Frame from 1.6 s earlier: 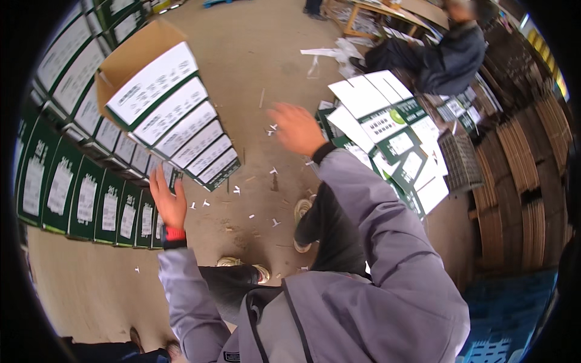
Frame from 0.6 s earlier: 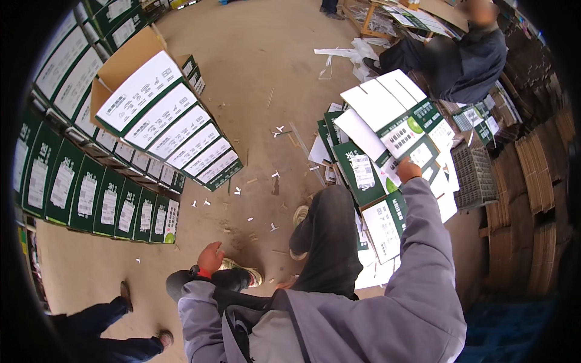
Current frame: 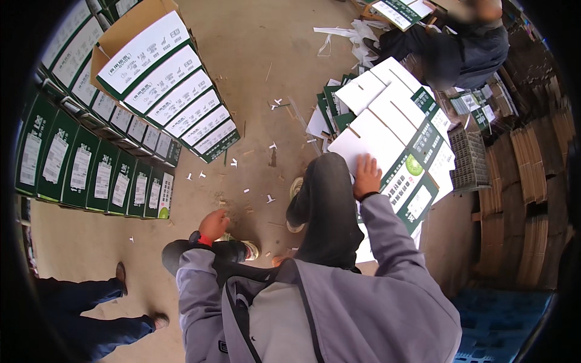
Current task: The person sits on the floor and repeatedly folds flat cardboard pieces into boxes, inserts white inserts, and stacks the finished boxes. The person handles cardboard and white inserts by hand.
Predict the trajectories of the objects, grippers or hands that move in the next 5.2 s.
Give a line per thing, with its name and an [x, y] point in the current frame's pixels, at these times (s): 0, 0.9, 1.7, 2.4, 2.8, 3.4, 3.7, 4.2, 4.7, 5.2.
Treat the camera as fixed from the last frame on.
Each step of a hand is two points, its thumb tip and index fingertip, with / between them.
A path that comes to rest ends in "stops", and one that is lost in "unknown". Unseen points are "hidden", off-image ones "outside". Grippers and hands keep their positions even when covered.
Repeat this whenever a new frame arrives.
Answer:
green and white cardboard box: [399, 165] [324, 99] [217, 207] [216, 206] [211, 199] [217, 206] [228, 194] [227, 193] [225, 191] [227, 196]
left hand: [227, 220]/[224, 211] [170, 182]/[162, 163] [190, 205]/[166, 201] [176, 203]/[168, 199] [183, 191]/[179, 199] [218, 210]/[211, 208] [239, 198]/[226, 200] [236, 196]/[217, 175] [229, 195]/[220, 180] [248, 202]/[248, 184]
right hand: [354, 177]/[362, 155] [442, 58]/[429, 36] [271, 137]/[278, 135] [273, 141]/[283, 132] [265, 138]/[259, 123] [266, 194]/[272, 183] [256, 191]/[267, 181] [266, 185]/[279, 159] [248, 195]/[253, 167] [279, 191]/[276, 183]

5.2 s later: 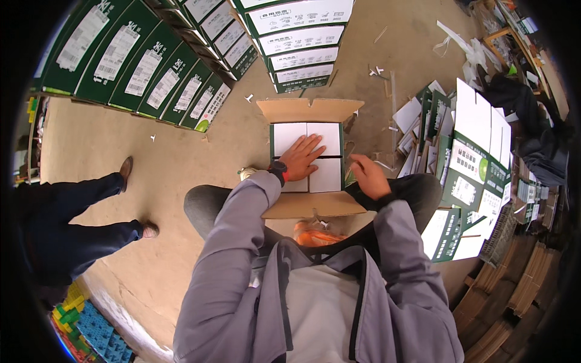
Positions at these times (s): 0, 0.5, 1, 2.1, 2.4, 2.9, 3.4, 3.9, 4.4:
green and white cardboard box: [308, 157] [318, 144] [314, 128] [319, 142] [312, 143] [316, 141] [314, 146] [309, 137] [306, 158]
left hand: [313, 162]/[325, 144] [255, 135]/[248, 124] [278, 141]/[263, 125] [299, 156]/[276, 131] [296, 156]/[275, 132] [304, 154]/[287, 132] [320, 153]/[304, 137] [253, 144]/[272, 138] [261, 151]/[265, 154]
right hand: [353, 171]/[353, 160] [370, 152]/[371, 138] [351, 146]/[363, 128] [332, 143]/[351, 123] [330, 145]/[348, 130] [326, 143]/[343, 129] [313, 154]/[323, 135] [366, 135]/[348, 130] [359, 156]/[358, 156]

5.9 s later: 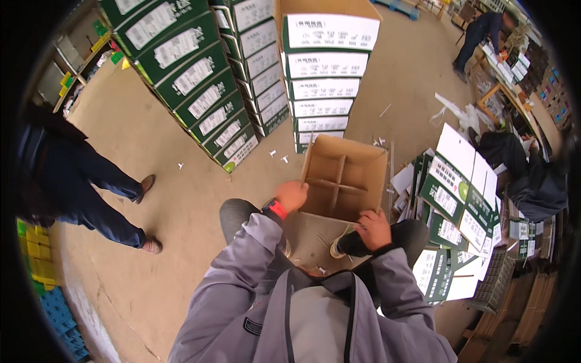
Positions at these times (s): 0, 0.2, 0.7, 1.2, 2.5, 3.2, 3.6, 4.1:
green and white cardboard box: [343, 180] [393, 147] outside outside outside outside outside hidden
green and white cardboard box: [458, 181] [458, 181] [458, 181] [458, 181] [458, 181] [463, 195] [503, 196] [415, 113]
left hand: [308, 182]/[298, 190] [320, 111]/[312, 104] [311, 50]/[313, 28] [322, 72]/[326, 48] [298, 21]/[297, 14] [286, 17]/outside [317, 135]/[318, 120] [270, 114]/[279, 105]
right hand: [358, 227]/[362, 220] [417, 208]/[427, 202] unknown

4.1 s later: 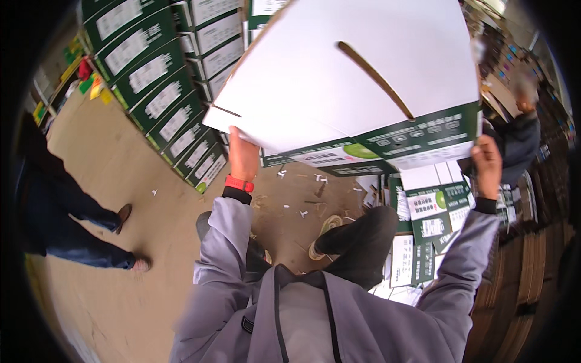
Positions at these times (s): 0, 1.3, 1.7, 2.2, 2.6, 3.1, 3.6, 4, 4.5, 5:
green and white cardboard box: [359, 104] [267, 202] [271, 203] [264, 201] [276, 191] [297, 195] [295, 196] [292, 200] [299, 204] [289, 210]
left hand: [234, 128]/[241, 119] [216, 164]/[211, 167] [219, 162]/[211, 166] [223, 177]/[197, 153] [245, 175]/[236, 177] [273, 197]/[278, 188] [280, 216]/[266, 212] [292, 226]/[283, 223] [275, 217]/[284, 208] [300, 219]/[303, 198]
right hand: [475, 149]/[475, 138] [303, 216]/[294, 202] [330, 186]/[333, 175] [301, 221]/[304, 204] [327, 190]/[336, 191] [327, 208]/[330, 204] [322, 215]/[328, 214] [299, 221]/[307, 220] [308, 208]/[330, 182] [300, 224]/[299, 200]

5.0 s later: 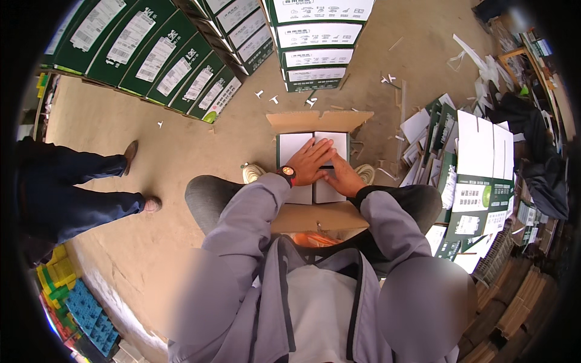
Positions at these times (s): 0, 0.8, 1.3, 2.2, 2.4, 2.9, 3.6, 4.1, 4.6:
green and white cardboard box: [314, 169] [318, 161] [309, 146] [314, 145] [314, 146] [310, 145] [315, 148] [316, 144] [317, 160]
left hand: [326, 172]/[334, 148] [257, 155]/[249, 154] [277, 159]/[258, 132] [297, 147]/[270, 123] [297, 152]/[275, 129] [295, 150]/[278, 129] [322, 153]/[306, 133] [266, 134]/[280, 129] [277, 144]/[281, 143]
right hand: [325, 178]/[329, 148] [381, 156]/[388, 137] [355, 158]/[370, 129] [332, 143]/[340, 130] [334, 145]/[351, 132] [324, 147]/[344, 132] [320, 152]/[324, 137] [366, 138]/[350, 133] [363, 159]/[361, 161]

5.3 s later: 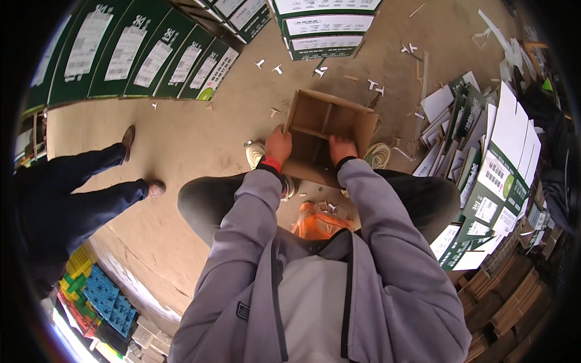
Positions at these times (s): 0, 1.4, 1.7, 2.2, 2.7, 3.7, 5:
green and white cardboard box: [327, 138] [244, 85] [249, 82] [225, 106] stops
green and white cardboard box: [504, 168] [498, 171] [522, 199] [478, 113] [336, 151] [344, 149] [341, 134]
left hand: [288, 133]/[284, 126] [251, 109]/[251, 107] [228, 106]/[218, 107] [197, 65]/[229, 32] [230, 139]/[222, 121] [281, 147]/[277, 135] [277, 158]/[276, 139]
right hand: [333, 148]/[333, 140] [458, 170]/[480, 170] [500, 229]/[510, 219] [533, 196]/[539, 182] [447, 110]/[435, 99] [428, 111]/[434, 103] [426, 110]/[435, 102]

